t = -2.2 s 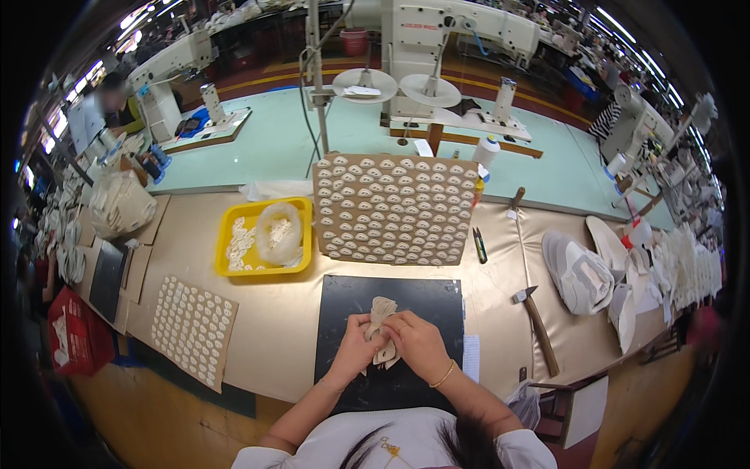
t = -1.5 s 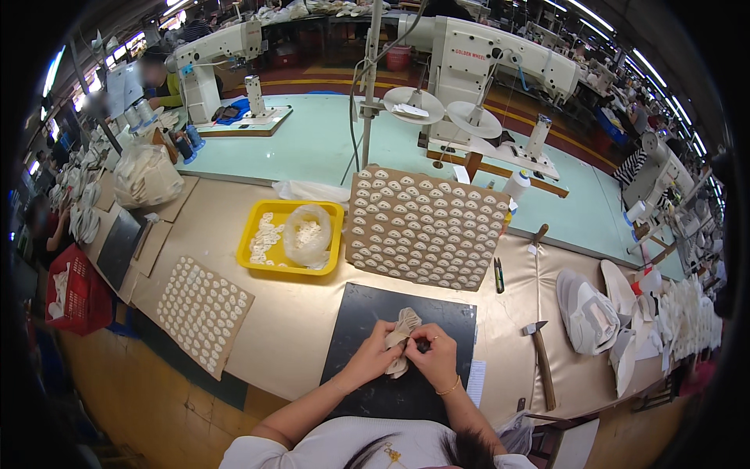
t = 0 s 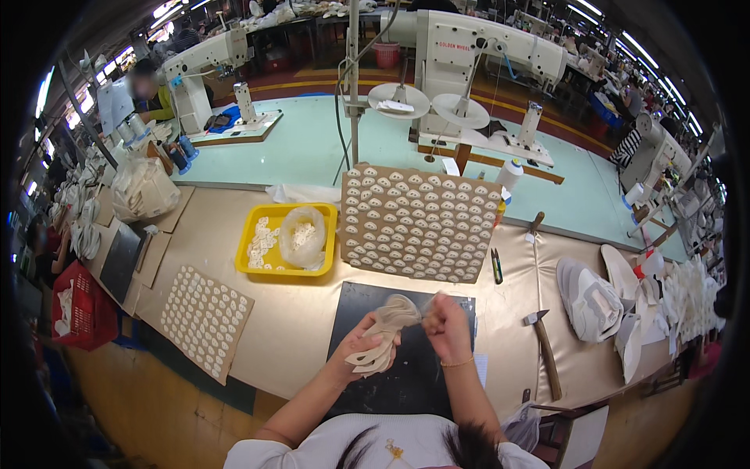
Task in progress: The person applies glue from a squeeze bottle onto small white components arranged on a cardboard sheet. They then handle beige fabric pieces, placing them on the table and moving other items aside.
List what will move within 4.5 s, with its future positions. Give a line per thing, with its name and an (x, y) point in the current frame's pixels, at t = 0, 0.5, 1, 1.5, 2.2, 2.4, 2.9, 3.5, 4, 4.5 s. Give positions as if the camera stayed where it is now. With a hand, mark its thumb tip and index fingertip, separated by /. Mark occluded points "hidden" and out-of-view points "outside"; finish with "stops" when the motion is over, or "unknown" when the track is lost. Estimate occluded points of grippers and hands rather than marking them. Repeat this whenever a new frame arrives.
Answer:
stack of beige fabric pieces: (384, 333) (370, 319) (385, 344) (384, 345) (403, 341) (404, 343) (402, 343) (400, 334) (396, 332) (402, 342)
rubber band: (420, 318) (409, 311) (451, 311) (487, 297) (528, 281) stops
left hand: (379, 341)/(393, 320) (368, 312)/(378, 306) (381, 348)/(395, 328) (376, 339)/(398, 335) (400, 357)/(397, 325) (401, 361)/(398, 327) (408, 357)/(399, 326) (393, 314)/(400, 311) (390, 314)/(394, 312) (391, 315)/(403, 318)
right hand: (445, 293)/(445, 303) (457, 307)/(450, 310) (466, 291)/(462, 298) (518, 309)/(527, 308) (427, 324)/(406, 334) (421, 330)/(407, 332) (413, 338)/(408, 329) (419, 316)/(409, 307) (418, 307)/(412, 296) (417, 313)/(413, 301)

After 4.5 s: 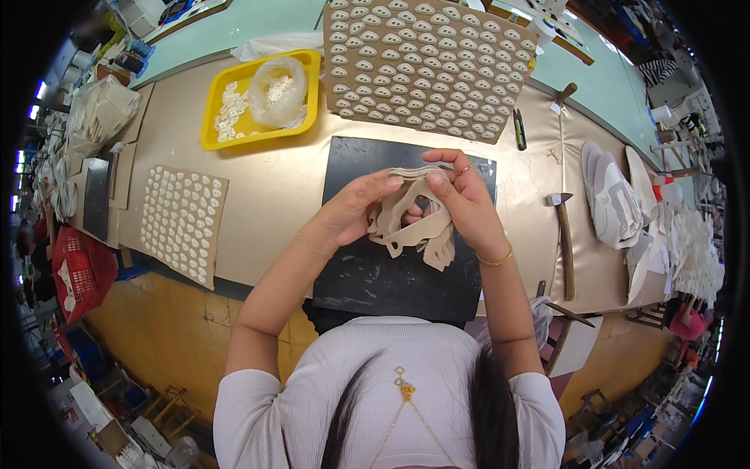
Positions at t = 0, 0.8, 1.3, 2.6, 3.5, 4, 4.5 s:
stack of beige fabric pieces: (412, 213) (435, 210) (486, 192) (474, 182) (471, 185) (477, 187) (471, 187)
left hand: (397, 176)/(413, 180) (442, 184)/(442, 156) (491, 174)/(497, 149) (427, 195)/(430, 179) (412, 184)/(415, 178) (408, 181)/(413, 176) (400, 180)/(403, 165)
right hand: (433, 175)/(425, 158) (458, 208)/(460, 205) (530, 210)/(536, 208) (501, 197)/(508, 187) (477, 186)/(497, 174) (467, 183)/(484, 172) (491, 172)/(499, 176)

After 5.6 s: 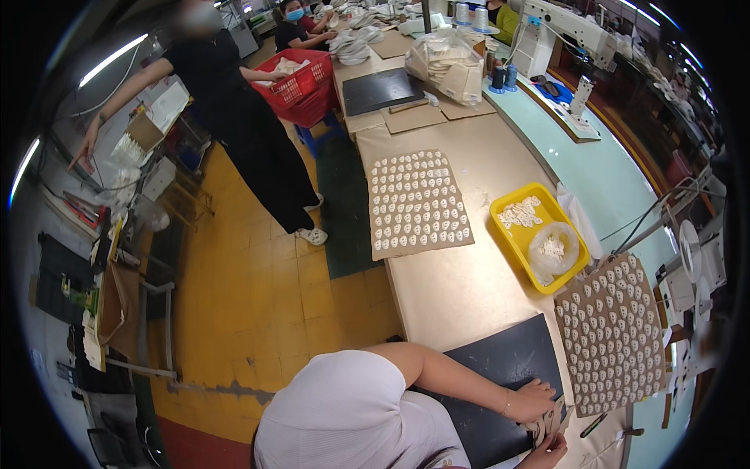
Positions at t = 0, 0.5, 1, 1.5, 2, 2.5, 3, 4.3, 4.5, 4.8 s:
single U-shaped beige fabric piece: hidden hidden (518, 405) (486, 422) (489, 421) (488, 424) (489, 418) (493, 410) stops
smaller cardboard sheet of white components: (417, 202) (417, 202) (417, 202) (417, 202) (417, 202) (417, 204) (420, 231) (440, 266) stops
left hand: (533, 418)/(542, 409) (535, 418)/(546, 410) (492, 387)/(509, 370) (460, 311)/(466, 304) (511, 298)/(514, 293) (365, 240)/(368, 234) (375, 282)/(374, 270) (418, 276)/(422, 268) (451, 271)/(457, 264) (475, 279)/(482, 273)
right hand: (554, 432)/(558, 435) (565, 423)/(571, 420) (539, 410)/(554, 398) (501, 437)/(511, 430) (506, 431)/(515, 428) (506, 429)/(513, 426) (503, 425)/(513, 422) (481, 420)/(494, 417) (481, 420)/(492, 418) unknown

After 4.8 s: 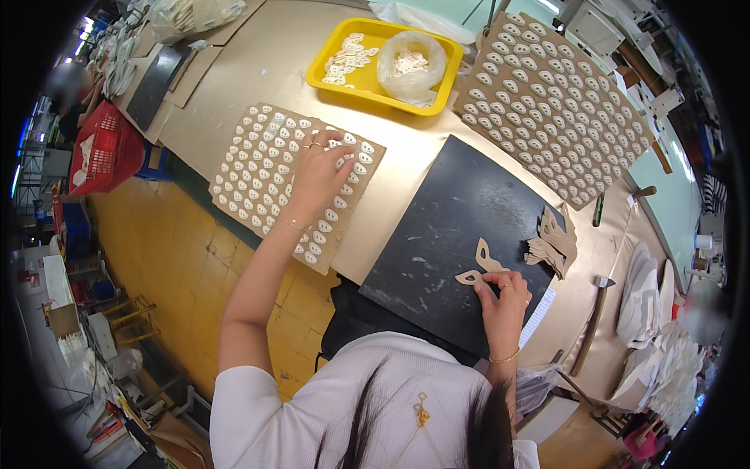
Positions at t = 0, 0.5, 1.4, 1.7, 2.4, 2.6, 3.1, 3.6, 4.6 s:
smaller cardboard sheet of white components: (295, 182) (295, 182) (295, 182) (279, 182) (260, 135) (273, 111) (322, 62) (364, 115) (641, 190)
green and black thread snips: (598, 209) (598, 209) (602, 207) (595, 198) (596, 303) (599, 319) hidden hidden hidden
wooden-handled hammer: (592, 322) (592, 322) (592, 322) (592, 322) (592, 325) (591, 334) stops
left hand: (349, 161)/(351, 149) (356, 152)/(355, 142) (335, 209)/(318, 180) (234, 236)/(246, 234) (206, 193)/(216, 173) (201, 189)/(218, 161) (219, 179)/(247, 139) (282, 211)/(290, 182) (336, 83)/(340, 85)

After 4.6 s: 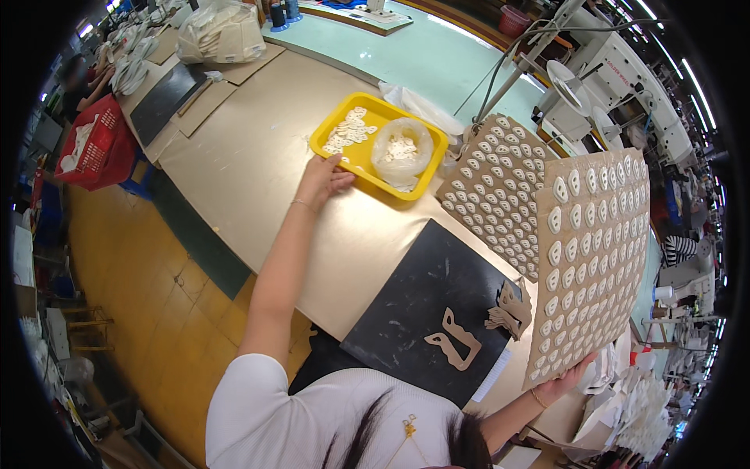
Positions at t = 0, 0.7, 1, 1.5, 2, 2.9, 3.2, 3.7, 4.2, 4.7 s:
smaller cardboard sheet of white components: (592, 264) (607, 285) (625, 287) (614, 336) (610, 348) (612, 325) (610, 308) (606, 317) (603, 307) (591, 326)
yellow plastic tray of white components: (379, 145) (343, 104) stops
black work mat: (434, 314) (434, 314) (434, 314) (434, 314) (434, 314) (427, 316) (422, 313) stops
left hand: (339, 153)/(341, 155) (328, 162)/(327, 163) (340, 297)/(329, 308) (434, 314)/(440, 299) (465, 394)/(475, 376) (445, 223)/(442, 211) (439, 222)/(428, 217) (438, 223)/(428, 221) (447, 204)/(446, 174) (438, 236)/(444, 214)
right hand: (595, 351)/(587, 328) (598, 373)/(596, 348) (598, 380)/(599, 356) (600, 400)/(603, 377) (593, 414)/(596, 394) (585, 401)/(585, 383) (590, 389)/(588, 370) (586, 396)/(586, 379) (591, 386)/(589, 369) (571, 388)/(570, 371)

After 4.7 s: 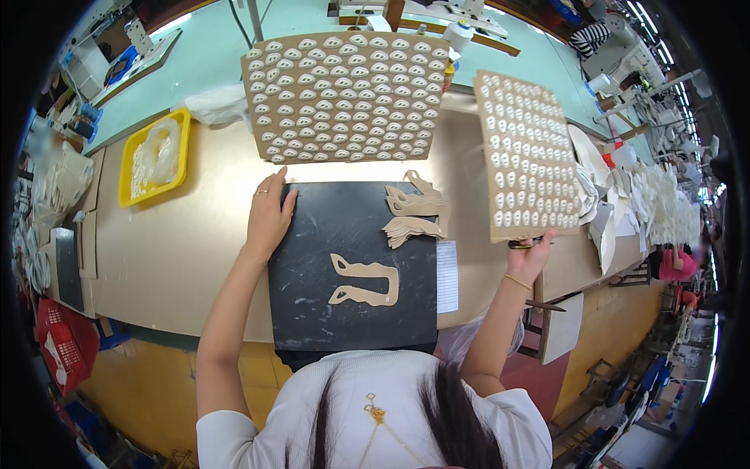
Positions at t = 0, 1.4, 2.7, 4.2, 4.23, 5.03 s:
smaller cardboard sheet of white components: (529, 158) (493, 174) stops
green and black thread snips: (521, 244) (488, 270) stops
black work mat: (354, 265) (350, 268) (314, 258) (269, 252) stops
white lined paper sheet: (446, 276) (446, 276) (446, 276) (371, 262) (372, 262) (343, 252)
left hand: (293, 192)/(284, 170) (285, 182)/(275, 180) (228, 183)/(219, 171) (270, 162)/(262, 171) stops
right hand: (555, 232)/(542, 215) (420, 295)/(440, 274) (362, 292)/(404, 258) (360, 307)/(369, 275) (359, 306)/(368, 274) (332, 306)/(352, 261)

